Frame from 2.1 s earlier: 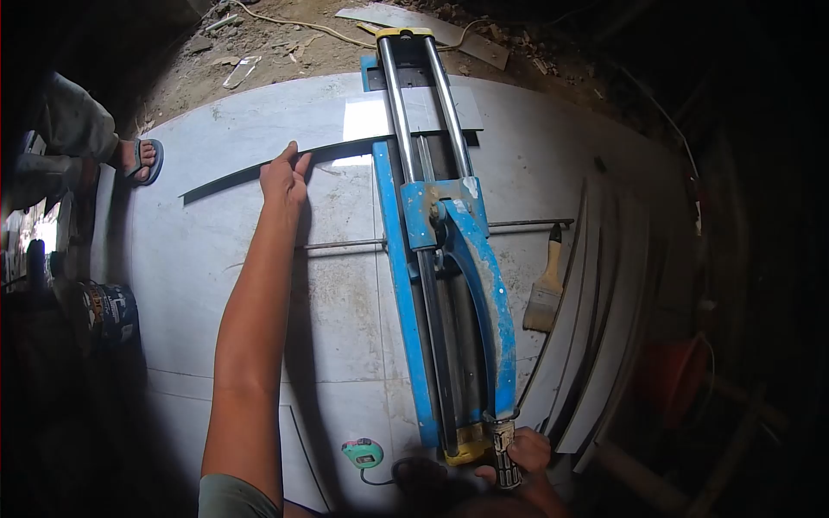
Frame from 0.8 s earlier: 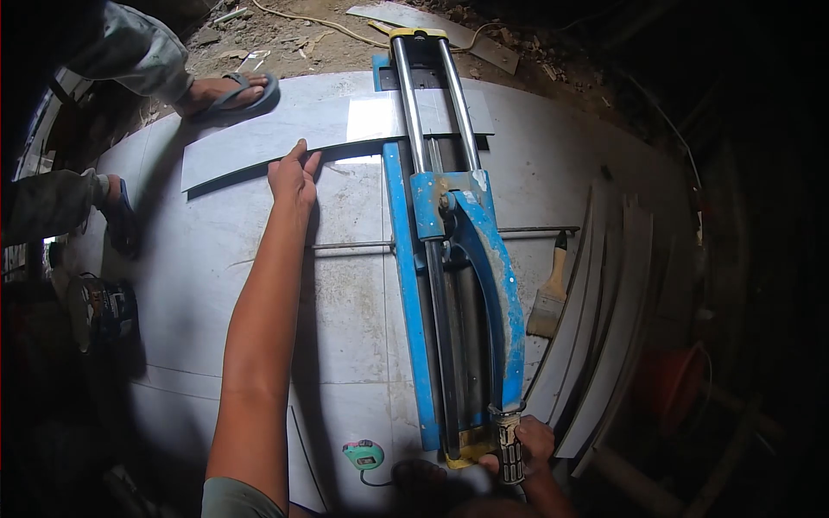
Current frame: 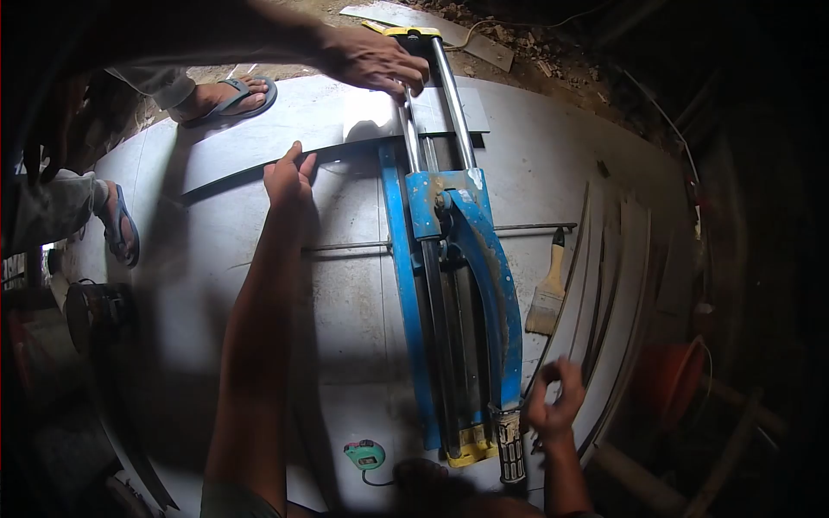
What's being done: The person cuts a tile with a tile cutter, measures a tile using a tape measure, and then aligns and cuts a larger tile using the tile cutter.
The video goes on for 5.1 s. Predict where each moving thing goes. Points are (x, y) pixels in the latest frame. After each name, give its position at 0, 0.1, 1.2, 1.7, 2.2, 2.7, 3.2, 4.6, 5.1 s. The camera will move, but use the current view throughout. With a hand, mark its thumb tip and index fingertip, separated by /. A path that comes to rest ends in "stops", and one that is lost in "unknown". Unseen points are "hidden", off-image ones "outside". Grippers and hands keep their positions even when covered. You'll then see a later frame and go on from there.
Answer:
narrow white tile strip: (329, 126) (328, 124) (359, 109) (359, 106) (364, 108) (367, 105) (368, 105) (280, 141) (338, 123)
blue tile cutter lever with black grip: (501, 290) (501, 290) (493, 290) (497, 255) (493, 225) (494, 221) (491, 228) (494, 223) (490, 209)
right hand: (540, 376)/(553, 355) (558, 319)/(562, 287) (473, 334)/(480, 288) (473, 278)/(477, 249) (479, 225)/(476, 216) (482, 220)/(477, 226) (480, 233)/(473, 236) (490, 348)/(505, 290) (517, 254)/(505, 213)

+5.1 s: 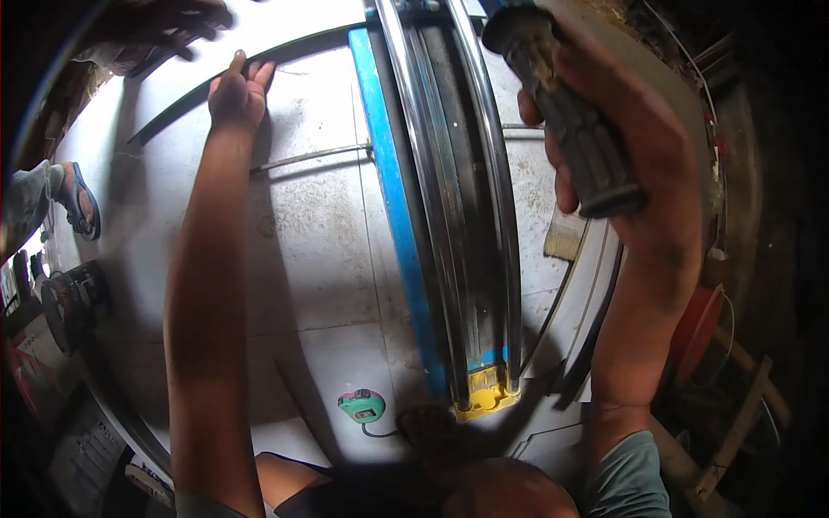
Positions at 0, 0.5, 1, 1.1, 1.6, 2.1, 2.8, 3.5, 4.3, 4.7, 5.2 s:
blue tile cutter lever with black grip: (516, 18) (567, 61) (583, 77) (584, 74) (555, 80) (555, 85) (572, 93) (579, 91) (586, 85) (576, 91) (521, 52)
right hand: (587, 61)/(542, 26) outside outside/(507, 4) outside (554, 8)/(504, 15) (555, 20)/(512, 25) (573, 16)/(523, 23) (588, 20)/(528, 17) (589, 14)/(517, 8) (576, 32)/(508, 24) (575, 129)/(575, 82)

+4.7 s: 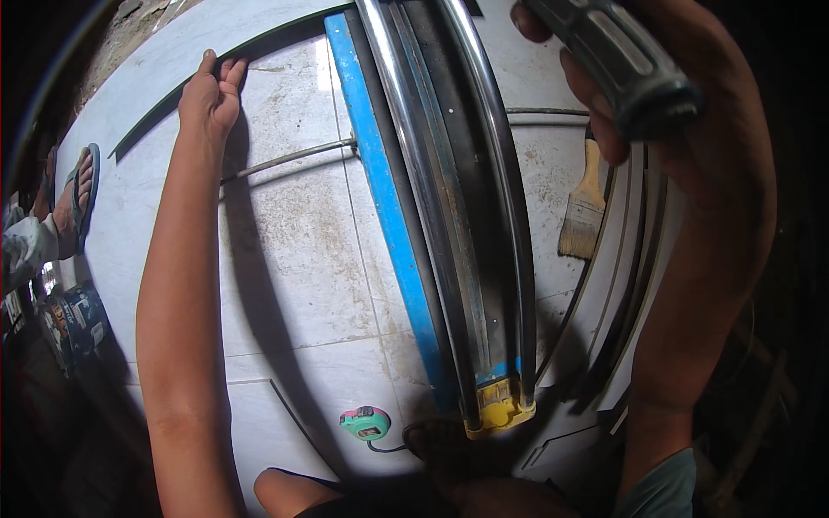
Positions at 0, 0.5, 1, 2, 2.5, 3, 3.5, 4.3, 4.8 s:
narrow white tile strip: (263, 14) (263, 14) (264, 14) (226, 32) (226, 33) (224, 33) (227, 33) (269, 21) (269, 20)
blue tile cutter lever with black grip: (609, 49) outside outside outside outside outside outside hidden hidden
right hand: outside (639, 89)/(603, 38) (664, 145)/(580, 71) (637, 156)/(587, 53) (624, 164)/(584, 60) (609, 170)/(591, 76) (581, 86)/(557, 21) outside unknown

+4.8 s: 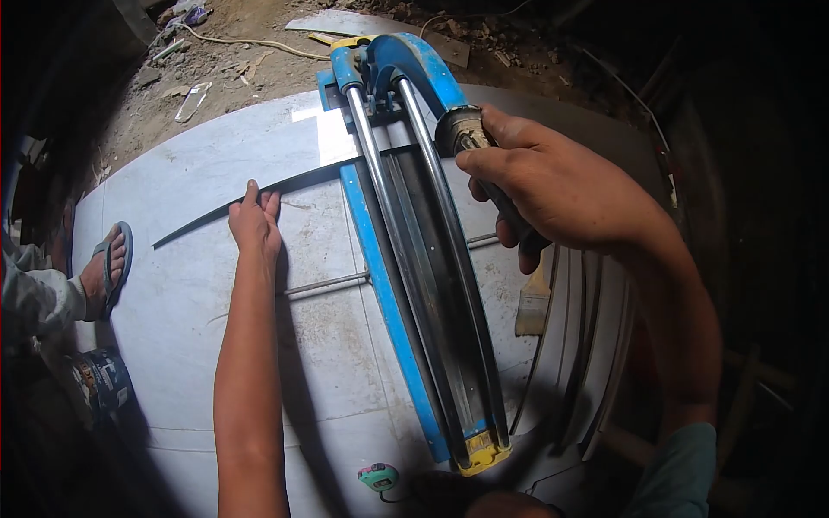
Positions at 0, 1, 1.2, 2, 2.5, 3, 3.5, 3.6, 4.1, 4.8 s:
narrow white tile strip: (293, 153) (292, 153) (291, 154) (196, 212) (106, 180) hidden hidden hidden hidden hidden
blue tile cutter lever with black grip: (438, 83) (435, 95) (439, 89) (429, 82) (426, 79) (426, 81) (422, 82) (422, 79) (415, 77) (377, 92)
left hand: (253, 180)/(251, 191) (253, 180)/(249, 191) (253, 181)/(250, 188) (184, 240)/(188, 242) (100, 262)/(102, 249) (19, 293)/(21, 269) unknown
right hand: (462, 164)/(471, 176) (464, 191)/(488, 150) (468, 178)/(465, 163) (465, 175)/(453, 149) (456, 165)/(450, 137) (455, 165)/(460, 186) (448, 159)/(457, 165) (448, 157)/(457, 164) (451, 153)/(465, 168) (395, 496)/(356, 480)

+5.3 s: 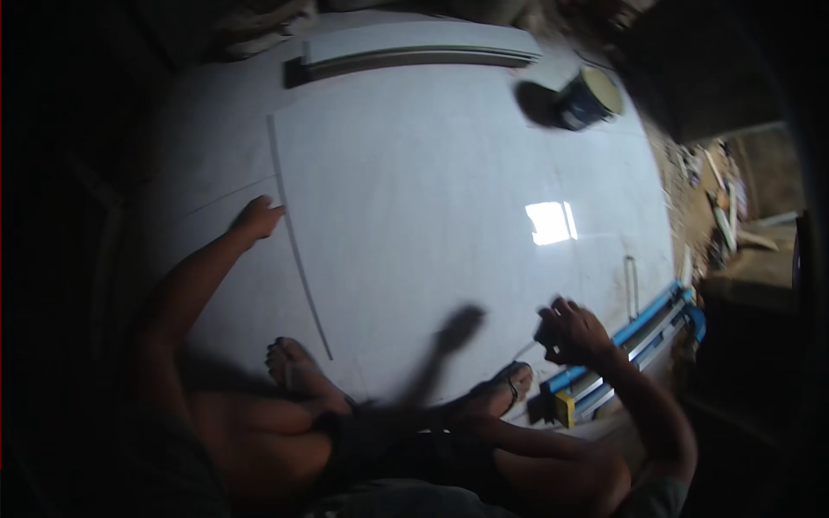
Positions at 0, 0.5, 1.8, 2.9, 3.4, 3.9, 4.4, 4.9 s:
green tape measure: (553, 330) (392, 225) (371, 180) (338, 167) (287, 141) (267, 137) stops
left hand: (283, 210)/(269, 204) (301, 210)/(290, 215) (373, 174)/(374, 172) (355, 180)/(345, 147) (291, 136)/(291, 128) (318, 109)/(315, 100) (314, 108)/(313, 109) (316, 109)/(314, 113)
right hand: (553, 347)/(543, 313) (387, 248)/(394, 202) (349, 208)/(368, 150) (347, 164)/(347, 157) (370, 99)/(385, 96) (354, 95)/(369, 90) (363, 98)/(362, 94) (367, 101)/(363, 93)

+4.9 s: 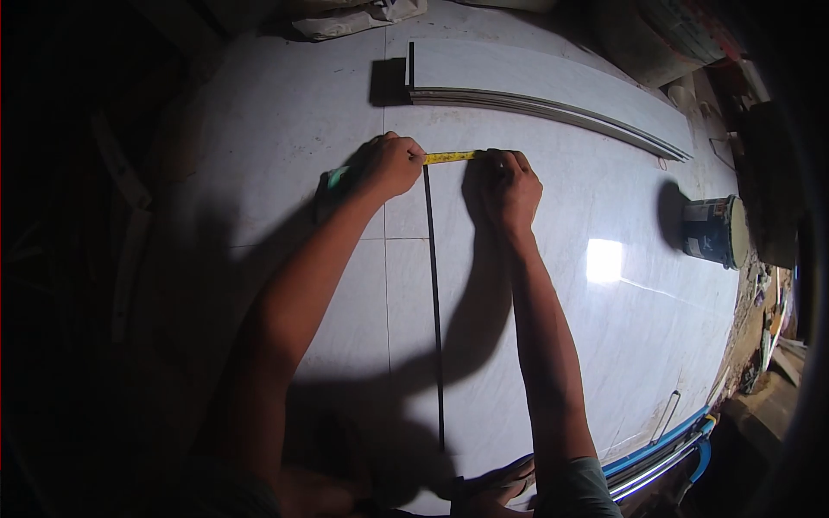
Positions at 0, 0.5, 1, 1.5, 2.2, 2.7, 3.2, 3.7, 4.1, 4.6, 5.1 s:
green tape measure: (337, 180) (332, 176) (332, 175) (335, 176) (334, 180) (335, 190) (398, 299) (469, 415) (429, 486) (414, 479) (413, 478)
left hand: (419, 155)/(414, 156) (417, 157)/(417, 157) (420, 156)/(415, 157) (418, 156)/(413, 157) (418, 153)/(415, 154) (418, 155)/(416, 154) (486, 237)/(483, 234) (518, 379)/(525, 380) (456, 464)/(452, 465) (438, 453)/(436, 450) (442, 453)/(439, 451)
right hand: (493, 167)/(491, 153) (490, 170)/(490, 156) (487, 168)/(490, 156) (486, 169)/(490, 157) (483, 171)/(491, 160) (490, 172)/(489, 152) (559, 232)/(561, 230) (601, 386)/(604, 388) (507, 466)/(510, 461) (494, 468)/(494, 460) (494, 464)/(496, 456)

